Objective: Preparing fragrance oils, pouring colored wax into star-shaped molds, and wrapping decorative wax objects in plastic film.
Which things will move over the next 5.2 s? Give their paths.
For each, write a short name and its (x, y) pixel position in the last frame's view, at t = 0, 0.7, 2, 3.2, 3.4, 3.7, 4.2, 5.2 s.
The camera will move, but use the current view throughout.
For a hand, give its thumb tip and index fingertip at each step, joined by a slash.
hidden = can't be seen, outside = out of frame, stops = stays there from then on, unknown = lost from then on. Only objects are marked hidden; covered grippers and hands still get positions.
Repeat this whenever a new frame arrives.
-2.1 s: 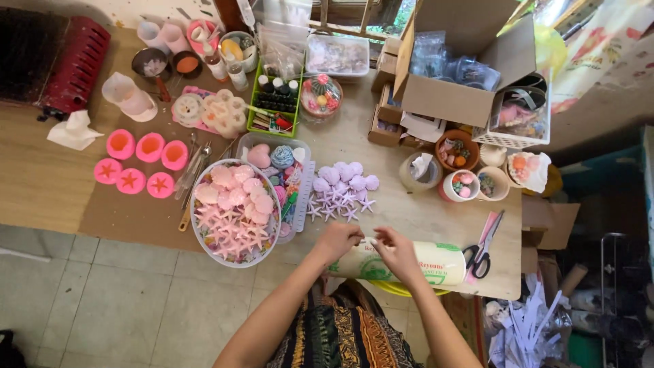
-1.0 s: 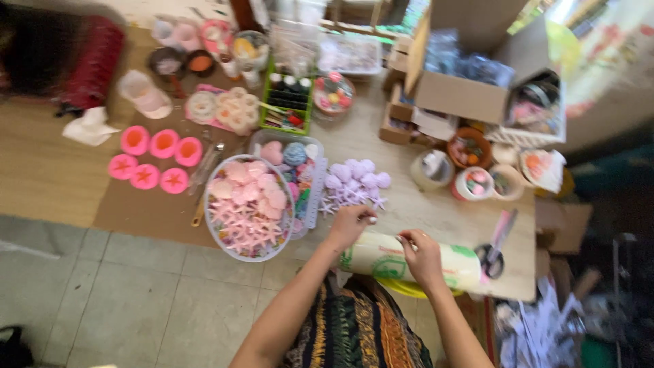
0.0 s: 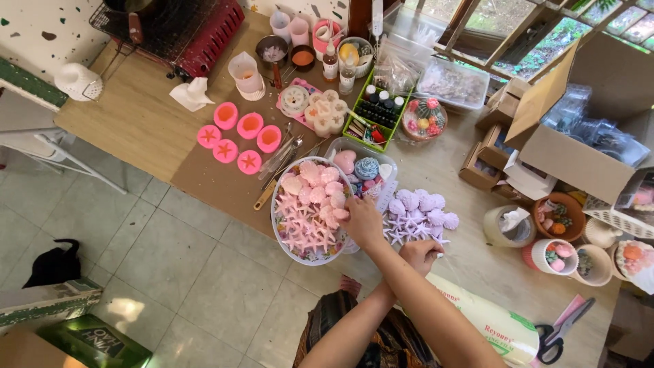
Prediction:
roll of cling film: (478, 320) (454, 310) stops
black-handled scissors: (557, 333) (557, 333) (557, 333) (557, 333) (557, 333) (555, 334) outside (471, 318)
pink wax seashell: (341, 214) (441, 250) (430, 262) (432, 256) (429, 260) (424, 264) (431, 259) (434, 257)
left hand: (439, 253)/(441, 250) (426, 249)/(432, 245) (425, 248)/(431, 240) (436, 267)/(440, 250) (428, 265)/(429, 253) (420, 268)/(426, 260) (430, 259)/(435, 257) (434, 258)/(438, 255)
right hand: (340, 220)/(348, 207) (446, 256)/(442, 245) (431, 270)/(440, 244) (437, 263)/(434, 256) (464, 263)/(465, 252) (540, 338)/(548, 349) outside (471, 327)/(452, 344)

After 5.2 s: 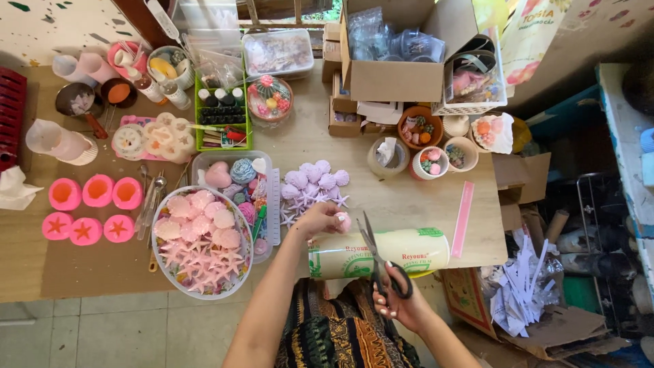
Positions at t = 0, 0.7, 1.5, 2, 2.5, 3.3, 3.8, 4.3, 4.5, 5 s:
black-handled scissors: (379, 261) (395, 251) (379, 237) (363, 242) (445, 216) (476, 228) stops
pink wax seashell: (342, 221) (340, 219) (337, 214) (336, 207) (362, 197) (387, 198) (392, 206) (397, 220) (403, 227) (418, 269)
left hand: (341, 222)/(345, 217) (340, 215)/(343, 215) (337, 209)/(341, 209) (334, 206)/(337, 204) (351, 199)/(356, 194) (375, 202)/(378, 196) (379, 204)/(383, 201) (387, 217)/(391, 213) (395, 224)/(399, 218) (415, 260)/(432, 256)
right hand: (387, 266)/(380, 290) (413, 266)/(420, 256) (391, 254)/(402, 240) (378, 252)/(385, 243) (450, 234)/(456, 222) (419, 202)/(407, 196) (416, 203)/(410, 203) (407, 221)/(406, 211) (410, 228)/(410, 218) (413, 261)/(417, 230)

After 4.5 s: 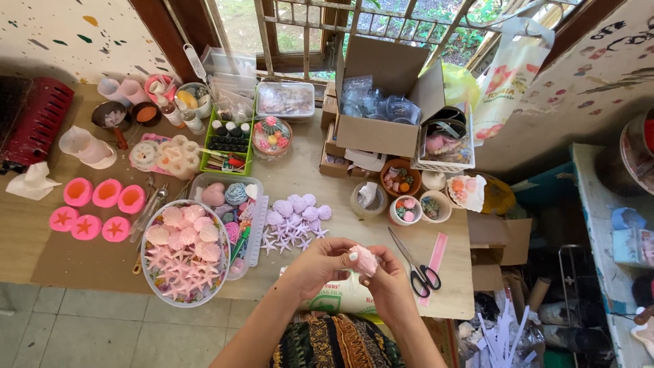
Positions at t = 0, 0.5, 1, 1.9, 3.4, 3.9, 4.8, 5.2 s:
pink wax seashell: (363, 260) (366, 298) (359, 277) (360, 276) (372, 274) (369, 281) (364, 290) (362, 290)
left hand: (353, 255)/(360, 251) (359, 286)/(378, 287) (355, 274)/(358, 265) (363, 278)/(365, 271) (369, 291)/(366, 274) (365, 279)/(372, 272) (363, 300)/(367, 286) (363, 296)/(360, 266)
right hand: (370, 262)/(371, 253) (366, 292)/(374, 263) (369, 293)/(380, 281) (373, 260)/(373, 256) (385, 275)/(380, 273) (378, 293)/(389, 266) (375, 268)/(371, 270) (369, 280)/(361, 277)

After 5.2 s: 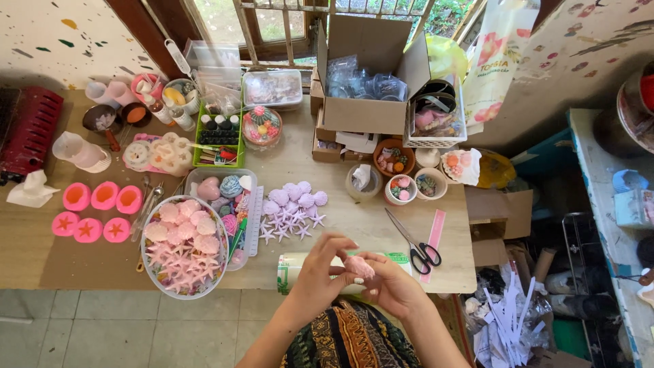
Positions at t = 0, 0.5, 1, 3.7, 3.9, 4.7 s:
pink wax seashell: (359, 268) (348, 259) (353, 264) (153, 247) (148, 257) (143, 286)
left hand: (358, 273)/(353, 244) (349, 265)/(350, 249) (352, 274)/(355, 257) (177, 245)/(157, 238) (161, 255)/(152, 254) (143, 288)/(142, 289)
right hand: (366, 258)/(358, 257) (385, 258)/(382, 250) (369, 270)/(370, 269) unknown

